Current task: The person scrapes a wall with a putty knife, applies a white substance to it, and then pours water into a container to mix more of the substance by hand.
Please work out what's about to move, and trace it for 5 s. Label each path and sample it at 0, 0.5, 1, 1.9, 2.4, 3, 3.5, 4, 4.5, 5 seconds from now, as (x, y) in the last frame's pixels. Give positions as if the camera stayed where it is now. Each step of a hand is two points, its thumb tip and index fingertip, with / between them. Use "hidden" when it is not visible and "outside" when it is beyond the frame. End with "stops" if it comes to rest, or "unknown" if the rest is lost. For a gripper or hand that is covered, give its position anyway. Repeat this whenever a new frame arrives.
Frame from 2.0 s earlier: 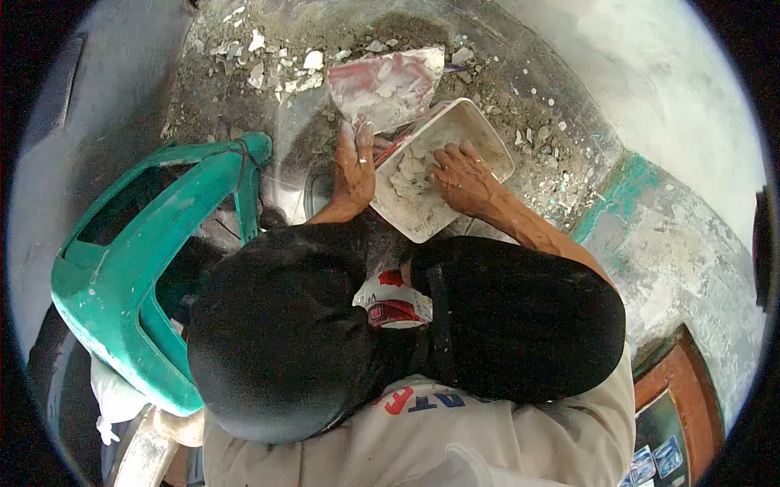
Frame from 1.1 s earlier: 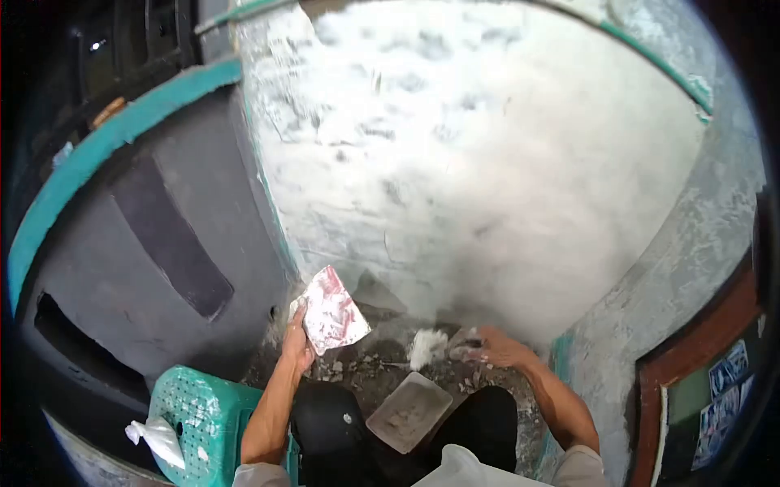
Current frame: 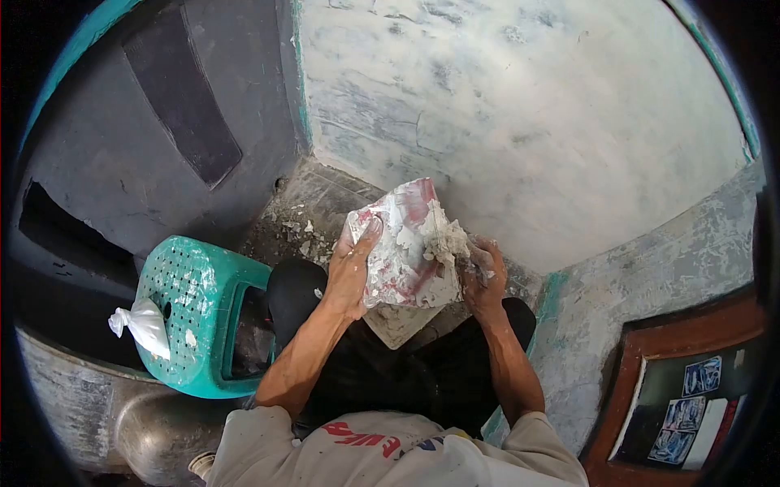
red plastic spreader sheet coated in white putty: (402, 246) (384, 217) (381, 211) (445, 212) (546, 17) outside outside outside outside outside
metal putty knife: (466, 253) (429, 285) (499, 224) (385, 226) (381, 226) (395, 218) (381, 210) (420, 223) (404, 211) (400, 212)
left hand: (374, 225)/(382, 208) (347, 206)/(353, 193) (349, 211)/(339, 193) (409, 224)/(405, 214) (388, 218)/(388, 207) (413, 229)/(408, 213) (399, 221)/(390, 202) (426, 238)/(422, 210) (410, 227)/(405, 200) (407, 225)/(401, 201)
right hand: (465, 260)/(466, 240) (442, 287)/(437, 275) (493, 226)/(498, 207) (435, 242)/(442, 224) (502, 33)/(518, 15) outside outside outside outside outside

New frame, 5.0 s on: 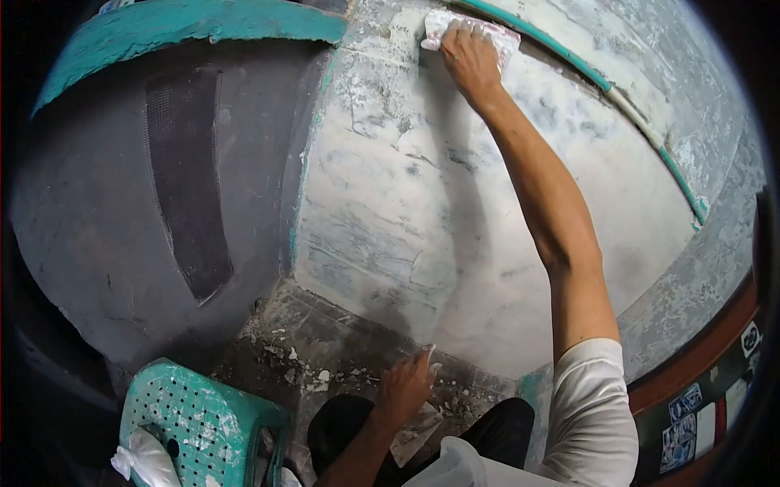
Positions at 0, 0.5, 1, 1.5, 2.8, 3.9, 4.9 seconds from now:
red plastic spreader sheet coated in white putty: (472, 38) (457, 93) (474, 29) (435, 106) (477, 30) (450, 29) (466, 28)
right hand: (452, 40)/(458, 30) (448, 102)/(452, 91) (458, 28)/(465, 25) (424, 110)/(426, 94) (456, 30)/(461, 31) (430, 23)/(434, 21) (412, 25)/(423, 21)

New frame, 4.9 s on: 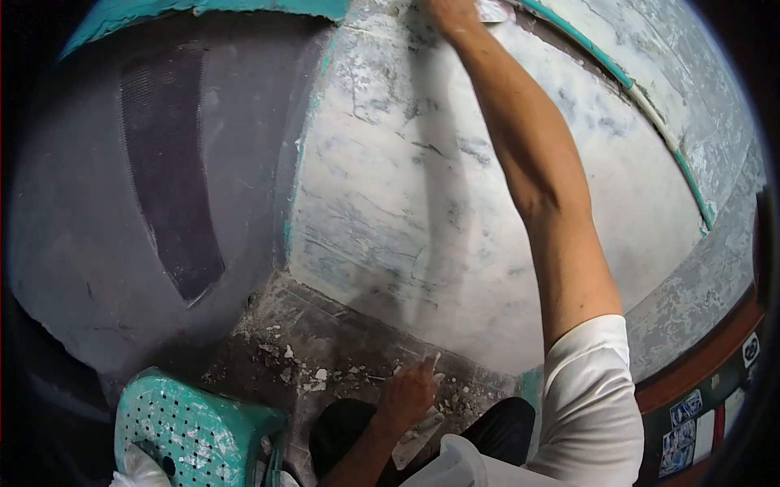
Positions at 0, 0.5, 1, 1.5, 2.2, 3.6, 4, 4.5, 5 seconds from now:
red plastic spreader sheet coated in white putty: (481, 10) (422, 33) (415, 10) (536, 93) (546, 37) (460, 52) (474, 17) (409, 95) (473, 4)
right hand: (422, 4)/(434, 0) (415, 47)/(409, 27) (423, 12)/(429, 4) (545, 100)/(546, 100) (528, 38)/(536, 18) (423, 52)/(428, 56) (461, 26)/(466, 16) (402, 110)/(396, 87) (441, 3)/outside

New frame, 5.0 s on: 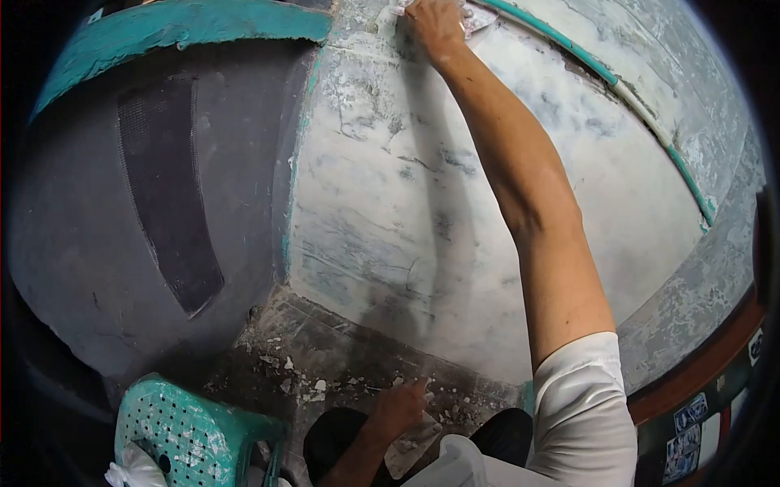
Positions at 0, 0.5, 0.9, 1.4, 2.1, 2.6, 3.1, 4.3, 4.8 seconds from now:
red plastic spreader sheet coated in white putty: (448, 15) (474, 54) (505, 34) (463, 132) (423, 178) (549, 103) (511, 92) (445, 108) (424, 151)
right hand: (416, 16)/(424, 11) (461, 65)/(464, 39) (493, 37)/(497, 14) (466, 143)/(469, 139) (407, 196)/(410, 178) (527, 115)/(534, 109) (501, 112)/(508, 90) (435, 130)/(426, 115) (448, 169)/(425, 147)

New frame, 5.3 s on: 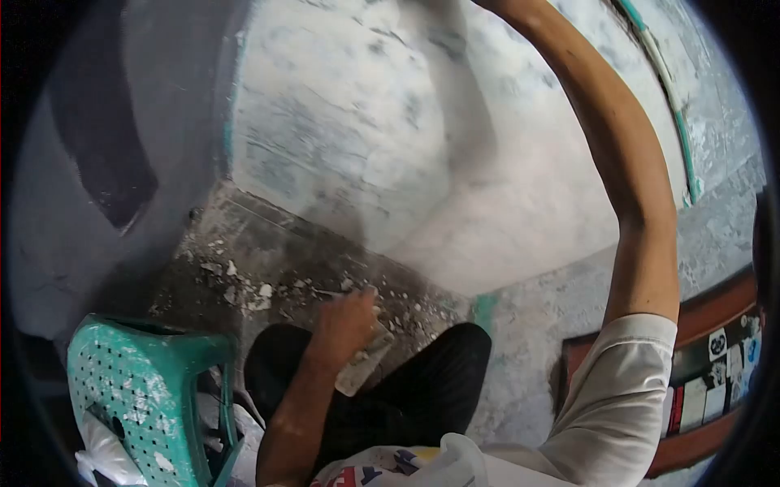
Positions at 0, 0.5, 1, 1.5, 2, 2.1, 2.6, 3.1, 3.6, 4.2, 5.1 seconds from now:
red plastic spreader sheet coated in white putty: (470, 178) (485, 252) (628, 110) (441, 242) (354, 245) (353, 245) (350, 248) (389, 277) (401, 296) (400, 301) (348, 263)
metal putty knife: (373, 298) (370, 303) (375, 306) (387, 298) (391, 314) (369, 331) (360, 340) (455, 303) (443, 303) (440, 274) (438, 277)
left hand: (374, 314)/(369, 296) (375, 320)/(365, 299) (380, 319)/(370, 298) (402, 311)/(382, 290) (345, 265)/(330, 251) (343, 260)/(321, 244) (313, 253)/(308, 237) (355, 263)/(361, 251) (374, 279)/(377, 266) (369, 282)/(374, 273) (311, 265)/(312, 253)
right hand: outside (481, 263)/(481, 244) (615, 126)/(627, 110) (459, 245)/(446, 240) (385, 315)/(377, 306) (376, 333)/(381, 330) (386, 341)/(381, 337) (454, 302)/(458, 280) (426, 314)/(437, 292) (413, 321)/(425, 291) (447, 308)/(454, 277)

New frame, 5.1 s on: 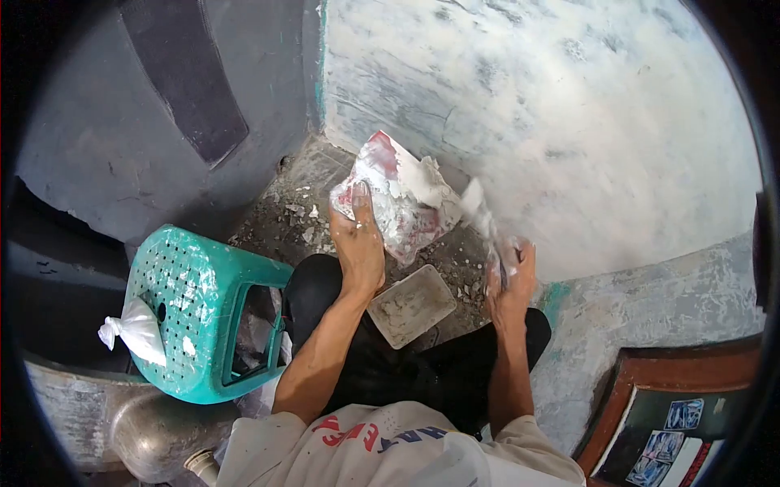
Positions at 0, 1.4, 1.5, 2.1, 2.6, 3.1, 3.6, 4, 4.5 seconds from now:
red plastic spreader sheet coated in white putty: (396, 196) (291, 185) (277, 186) (297, 183) (347, 200) (367, 211) (338, 189) (374, 187) (453, 164)
metal putty knife: (487, 229) (450, 214) (435, 217) (390, 221) (430, 206) (430, 238) (460, 226) (429, 250) (423, 246)
left hand: (359, 191)/(366, 183) (271, 208)/(261, 196) (262, 208)/(253, 197) (266, 197)/(265, 182) (309, 198)/(311, 189) (328, 200)/(338, 185) (297, 200)/(300, 184) (347, 200)/(334, 182) (421, 213)/(411, 188)
right hand: (493, 263)/(502, 231) (456, 245)/(464, 223) (443, 240)/(449, 221) (395, 234)/(402, 223) (441, 224)/(438, 199) (426, 244)/(417, 219) (471, 247)/(473, 229) (416, 276)/(419, 251) (439, 216)/(456, 192)

